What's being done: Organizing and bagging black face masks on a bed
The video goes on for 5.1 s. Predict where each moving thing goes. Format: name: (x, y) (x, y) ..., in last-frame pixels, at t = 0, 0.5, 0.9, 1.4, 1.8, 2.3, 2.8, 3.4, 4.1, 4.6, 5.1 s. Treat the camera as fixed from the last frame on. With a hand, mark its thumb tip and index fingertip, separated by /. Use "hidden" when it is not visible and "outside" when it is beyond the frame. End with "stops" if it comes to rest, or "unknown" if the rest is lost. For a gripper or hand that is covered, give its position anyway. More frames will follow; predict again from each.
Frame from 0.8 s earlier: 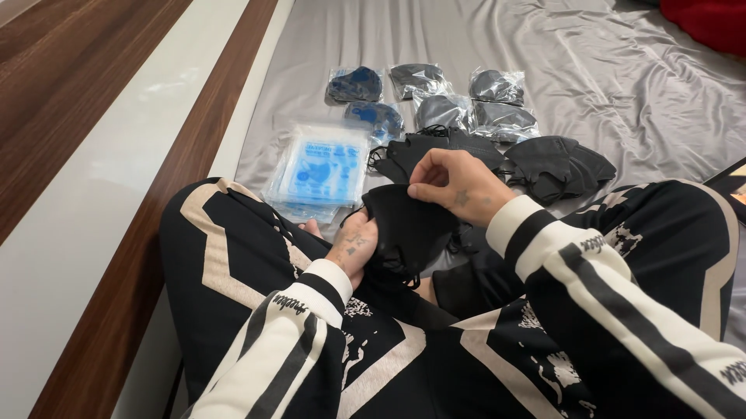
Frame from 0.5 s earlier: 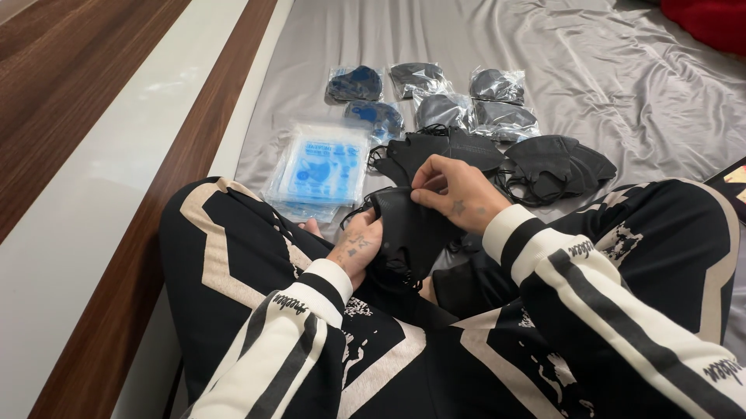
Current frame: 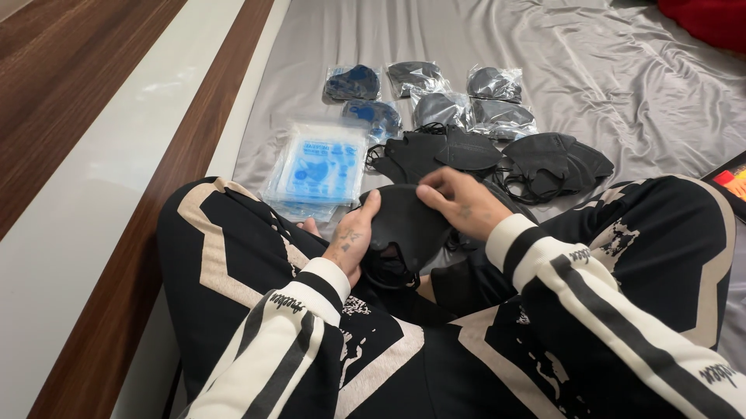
stack of black face masks: (407, 227) (406, 224) (417, 226) (431, 196) (439, 203) (443, 205) (443, 207) (444, 207) (452, 174) (483, 159) (479, 171)
clear plastic bag: (318, 168) (318, 168) (318, 168) (318, 168) (318, 168) (332, 162) (333, 163) (335, 162) (360, 164) (399, 188) (409, 202)
left hand: (392, 182)/(383, 204) (362, 169)/(388, 167) (400, 199)/(399, 193) (392, 164)/(383, 165) (366, 195)/(347, 179) (322, 167)/(295, 156) (290, 156)/(291, 156) (333, 143)/(311, 140) (366, 141)/(344, 136) (414, 178)/(406, 176) (437, 189)/(431, 176)
right hand: (419, 190)/(422, 185) (425, 192)/(418, 209) (434, 192)/(433, 202) (432, 193)/(437, 189) (440, 196)/(444, 191) (445, 200)/(448, 196) (445, 200)/(448, 199) (447, 203)/(449, 201) (456, 178)/(460, 173) (482, 160)/(485, 154) (474, 182)/(472, 172)

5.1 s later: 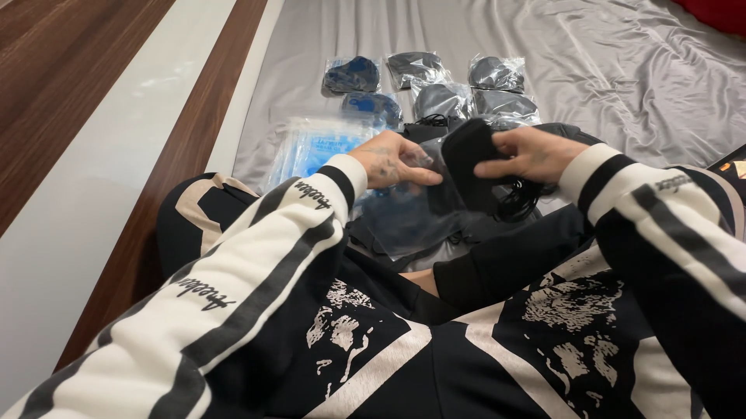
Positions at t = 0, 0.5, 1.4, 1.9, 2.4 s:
stack of black face masks: (480, 165) (467, 174) (443, 179) (422, 187) (401, 195)
clear plastic bag: (408, 200) (410, 201) (422, 183) (417, 190) (402, 193)
left hand: (438, 185)/(432, 171) (435, 175)/(424, 171) (405, 162)/(381, 159) (410, 185)/(393, 181) (385, 186)/(376, 185)
right hand: (476, 176)/(473, 166) (475, 187)/(479, 184) (456, 186)/(456, 182) (437, 188)/(440, 181) (467, 171)/(465, 176)

